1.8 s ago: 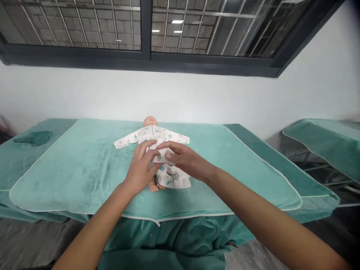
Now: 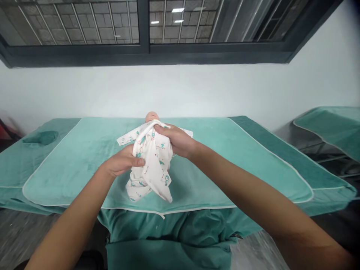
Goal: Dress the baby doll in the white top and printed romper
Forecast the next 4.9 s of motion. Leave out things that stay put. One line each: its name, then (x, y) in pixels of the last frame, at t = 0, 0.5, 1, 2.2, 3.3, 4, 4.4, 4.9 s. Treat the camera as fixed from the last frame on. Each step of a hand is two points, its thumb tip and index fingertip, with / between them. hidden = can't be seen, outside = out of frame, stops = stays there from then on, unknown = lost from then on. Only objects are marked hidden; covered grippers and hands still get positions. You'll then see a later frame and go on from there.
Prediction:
white printed baby pants: (152, 164) (154, 174) (156, 190) (162, 165) (159, 157) (161, 157) (159, 159) (163, 155)
left hand: (145, 161)/(154, 150) (156, 158)/(156, 150) (166, 177)/(165, 170) (157, 147)/(165, 142) (153, 140)/(153, 144) (160, 149)/(156, 149) (153, 141)/(154, 146) (161, 145)/(161, 148)
right hand: (154, 125)/(149, 134) (161, 158)/(154, 160) (172, 172)/(172, 174) unknown

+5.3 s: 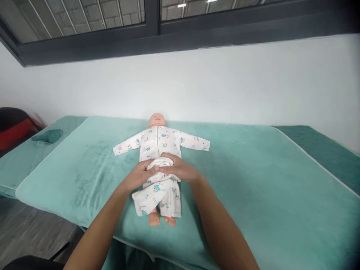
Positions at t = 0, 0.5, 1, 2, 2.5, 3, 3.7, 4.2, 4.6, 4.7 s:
white printed baby pants: (160, 191) (157, 195) (161, 203) (159, 220) (159, 219) (150, 210) (156, 220) (153, 218) (156, 212) (158, 211)
left hand: (160, 169)/(160, 173) (153, 165)/(154, 169) (152, 188)/(155, 194) (142, 229)/(144, 231) (140, 225)/(144, 226) unknown
right hand: (157, 170)/(158, 166) (157, 180)/(151, 170) (157, 181)/(152, 178) (159, 192)/(155, 188) (157, 192)/(153, 190) (158, 187)/(151, 186) (160, 207)/(149, 194) (157, 202)/(150, 193) (157, 186)/(152, 184) (158, 184)/(154, 182)

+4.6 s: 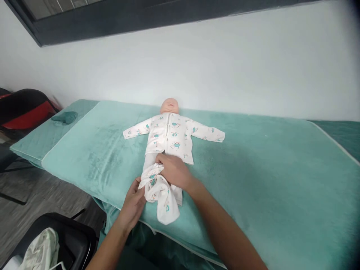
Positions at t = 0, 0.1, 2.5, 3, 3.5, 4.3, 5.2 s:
white printed baby pants: (161, 192) (163, 191) (158, 184) (157, 183) (159, 180) stops
left hand: (148, 185)/(148, 178) (151, 198)/(147, 180) (150, 180)/(148, 187) (145, 168)/(140, 178) (147, 191)/(144, 177) (153, 153)/(155, 146) (141, 153)/(140, 152)
right hand: (164, 169)/(159, 167) (165, 168)/(161, 165) (165, 166)/(156, 162) (157, 174)/(160, 171) unknown

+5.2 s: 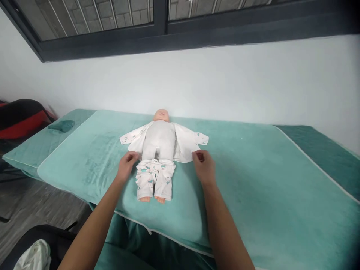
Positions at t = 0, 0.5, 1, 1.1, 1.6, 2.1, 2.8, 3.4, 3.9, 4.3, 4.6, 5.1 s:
white printed baby pants: (155, 178) (155, 179) (157, 178) (157, 178) (156, 178) (155, 174) (160, 167) (159, 166) (159, 166) (158, 167) (159, 164) (158, 163)
left hand: (138, 156)/(137, 156) (141, 169)/(143, 165) (142, 169)/(141, 168) (143, 170)/(142, 168) (142, 169)/(141, 167) (142, 155)/(139, 158) (147, 140)/(147, 145) (147, 140)/(149, 141) (147, 137)/(148, 140) (149, 135)/(148, 135) (148, 127)/(147, 127) (151, 125)/(151, 126)
right hand: (195, 154)/(195, 155) (170, 172)/(172, 168) (179, 161)/(180, 163) (178, 161)/(179, 161) (174, 164)/(172, 163) (174, 160)/(171, 160) (174, 142)/(176, 147) (171, 147)/(175, 139) (173, 141)/(174, 137) (173, 137)/(174, 138) (174, 130)/(174, 134) (165, 127)/(170, 128)

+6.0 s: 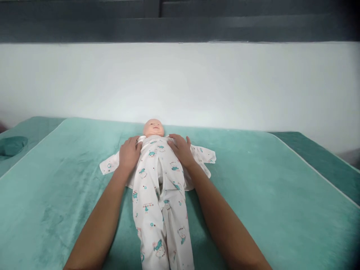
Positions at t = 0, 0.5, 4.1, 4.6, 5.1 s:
white printed baby pants: (160, 200) (161, 200) (170, 203) (176, 205) (169, 204)
baby doll: (158, 167) (158, 167) (167, 166) (170, 166) (164, 167)
left hand: (141, 142)/(142, 138) (135, 151)/(139, 149) (148, 162)/(148, 157) (151, 165)/(149, 164) (140, 157)/(140, 158)
right hand: (169, 141)/(169, 139) (176, 148)/(176, 149) unknown

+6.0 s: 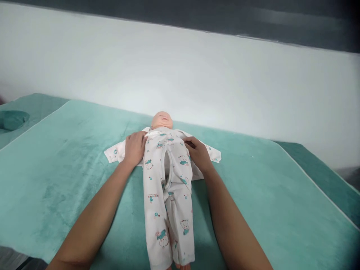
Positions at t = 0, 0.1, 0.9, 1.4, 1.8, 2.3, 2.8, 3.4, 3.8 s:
white printed baby pants: (168, 194) (168, 193) (169, 191) (167, 191) (167, 196) (174, 203) (170, 199) (170, 207) (168, 201)
left hand: (146, 137)/(148, 137) (146, 137)/(148, 136) (145, 135)/(147, 136) (143, 149)/(148, 141) (134, 178)/(136, 179) (134, 177)/(137, 177) (134, 174)/(136, 175) stops
right hand: (183, 144)/(181, 143) (181, 142)/(180, 140) (178, 132)/(181, 137) (188, 150)/(188, 144) (196, 231)/(194, 231) outside outside/(167, 269) outside outside/(187, 262)

